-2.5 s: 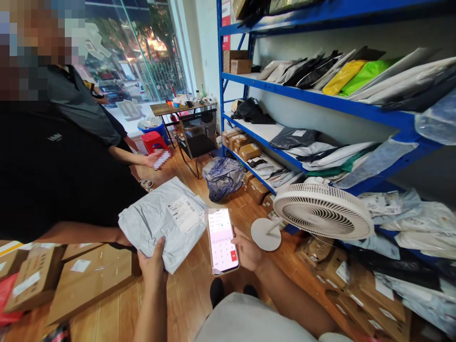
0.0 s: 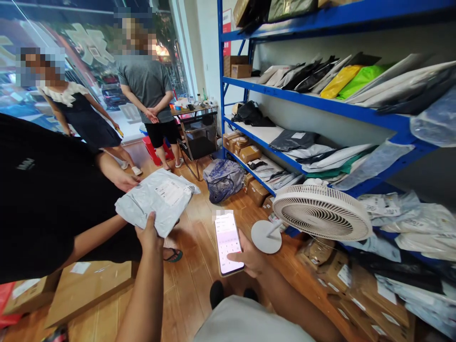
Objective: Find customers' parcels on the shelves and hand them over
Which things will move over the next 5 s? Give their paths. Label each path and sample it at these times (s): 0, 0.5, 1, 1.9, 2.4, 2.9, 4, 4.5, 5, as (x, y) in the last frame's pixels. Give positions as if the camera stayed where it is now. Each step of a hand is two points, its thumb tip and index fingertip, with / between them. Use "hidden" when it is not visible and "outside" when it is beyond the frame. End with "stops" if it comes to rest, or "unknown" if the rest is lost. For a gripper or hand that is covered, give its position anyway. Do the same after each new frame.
light gray plastic mailer parcel: (157, 200) (156, 199) (153, 129) stops
smartphone with lit screen: (228, 242) (225, 243) (224, 241) (226, 240) (227, 239) (227, 239) (227, 226) stops
left hand: (156, 213)/(144, 209) (154, 213)/(143, 209) (220, 255)/(217, 231) (225, 262)/(212, 229) (229, 256)/(214, 228) (228, 257)/(216, 228) (225, 251)/(209, 217) (224, 251)/(208, 214) (220, 254)/(210, 215)
right hand: (229, 260)/(229, 230) (229, 251)/(227, 229) (225, 244)/(227, 229) (237, 236)/(228, 225) (236, 240)/(230, 226) (236, 239)/(230, 226) (243, 225)/(234, 207) stops

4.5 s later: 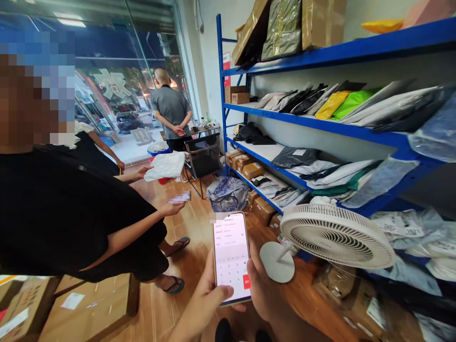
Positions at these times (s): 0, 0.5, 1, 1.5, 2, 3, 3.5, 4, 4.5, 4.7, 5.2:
left hand: (231, 288)/(213, 241) (227, 292)/(215, 243) (227, 288)/(218, 243) (228, 287)/(216, 241) (229, 283)/(215, 242) (217, 272)/(214, 239) (217, 270)/(211, 238) (215, 279)/(213, 236) stops
right hand: (250, 257)/(239, 232) (251, 262)/(238, 234) (250, 257)/(239, 231) (249, 258)/(237, 230) (237, 241)/(227, 241) (229, 273)/(226, 247) (234, 264)/(226, 245) (234, 265)/(226, 247) (233, 267)/(227, 248) (231, 264)/(227, 248) (229, 257)/(227, 245)

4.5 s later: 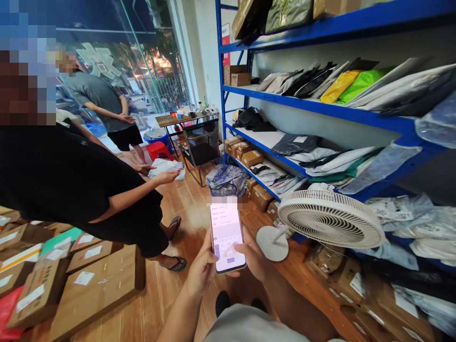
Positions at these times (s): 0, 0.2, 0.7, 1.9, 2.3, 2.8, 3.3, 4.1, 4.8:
left hand: (217, 259)/(214, 222) (218, 260)/(215, 222) (218, 260)/(216, 221) (213, 263)/(210, 219) (213, 271)/(211, 220) (212, 274)/(209, 222) (219, 260)/(210, 222) (222, 253)/(211, 222) (218, 255)/(212, 222)
right hand: (234, 247)/(228, 230) (232, 245)/(228, 230) (230, 238)/(228, 228) (236, 240)/(225, 227) (236, 243)/(225, 226) (236, 244)/(225, 229) (230, 248)/(224, 231) (229, 255)/(223, 231) (226, 250)/(224, 231)

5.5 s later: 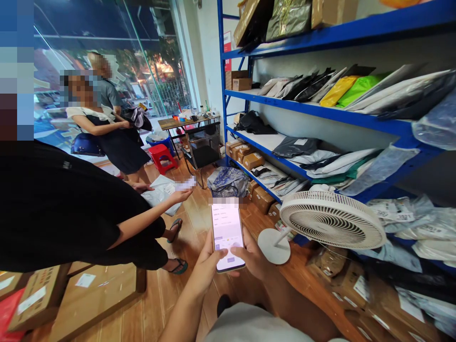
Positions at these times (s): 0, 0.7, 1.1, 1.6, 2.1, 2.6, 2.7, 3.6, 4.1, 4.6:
smartphone with lit screen: (228, 235) (229, 237) (230, 238) (229, 238) (227, 236) (222, 233) (221, 233) (219, 236) (230, 245) (229, 245)
left hand: (226, 250)/(214, 221) (218, 244)/(215, 223) (220, 250)/(215, 223) (220, 250)/(216, 223) (216, 246)/(215, 221) (213, 244)/(212, 220) (212, 244)/(212, 220) (211, 246)/(205, 222) (222, 257)/(221, 229) (222, 257)/(221, 229)
right hand: (229, 247)/(228, 229) (238, 245)/(228, 231) (239, 243)/(230, 231) (239, 242)/(229, 231) (238, 242)/(228, 225) (227, 260)/(224, 226) (226, 258)/(224, 227) (224, 263)/(220, 230) (227, 221)/(233, 209) (231, 218)/(232, 213)

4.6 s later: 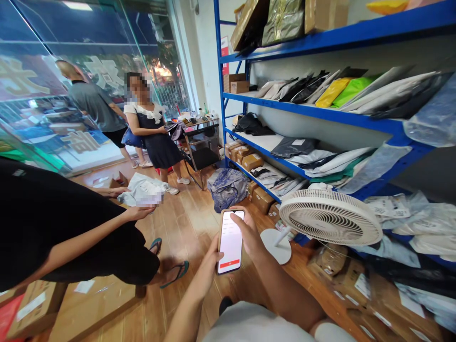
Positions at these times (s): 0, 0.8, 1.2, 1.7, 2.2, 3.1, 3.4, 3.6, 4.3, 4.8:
smartphone with lit screen: (231, 241) (230, 243) (230, 242) (228, 238) (226, 237) (230, 239) (229, 238) (229, 237) (229, 237) (224, 229)
left hand: (224, 252)/(222, 227) (222, 250)/(220, 226) (222, 249)/(221, 225) (218, 246)/(215, 225) (217, 245)/(215, 224) (223, 251)/(218, 226) (223, 251)/(218, 226) (223, 250)/(220, 226) (223, 248)/(220, 224) (218, 259)/(213, 219)
right hand: (232, 214)/(233, 210) (231, 227)/(232, 209) (231, 226)/(232, 207) (235, 222)/(229, 209) (233, 220)/(228, 210) (224, 215)/(231, 206) (233, 212)/(231, 207) (230, 211)/(231, 206) (231, 212)/(230, 205) (233, 239)/(226, 221)

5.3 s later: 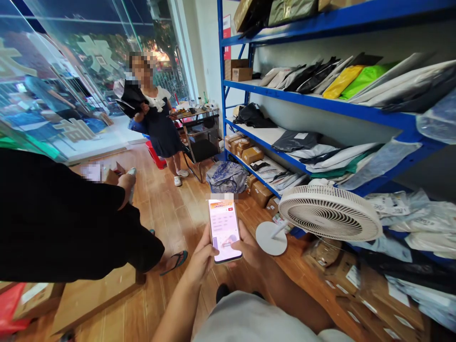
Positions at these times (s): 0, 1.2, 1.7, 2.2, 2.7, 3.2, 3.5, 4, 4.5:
right hand: (231, 245)/(225, 222) (245, 221)/(235, 210) (246, 241)/(239, 214) (236, 225)/(228, 218) (234, 225)/(227, 219) (241, 237)/(234, 214) (240, 234)/(242, 207) (233, 214)/(227, 208) (236, 213)/(229, 211)

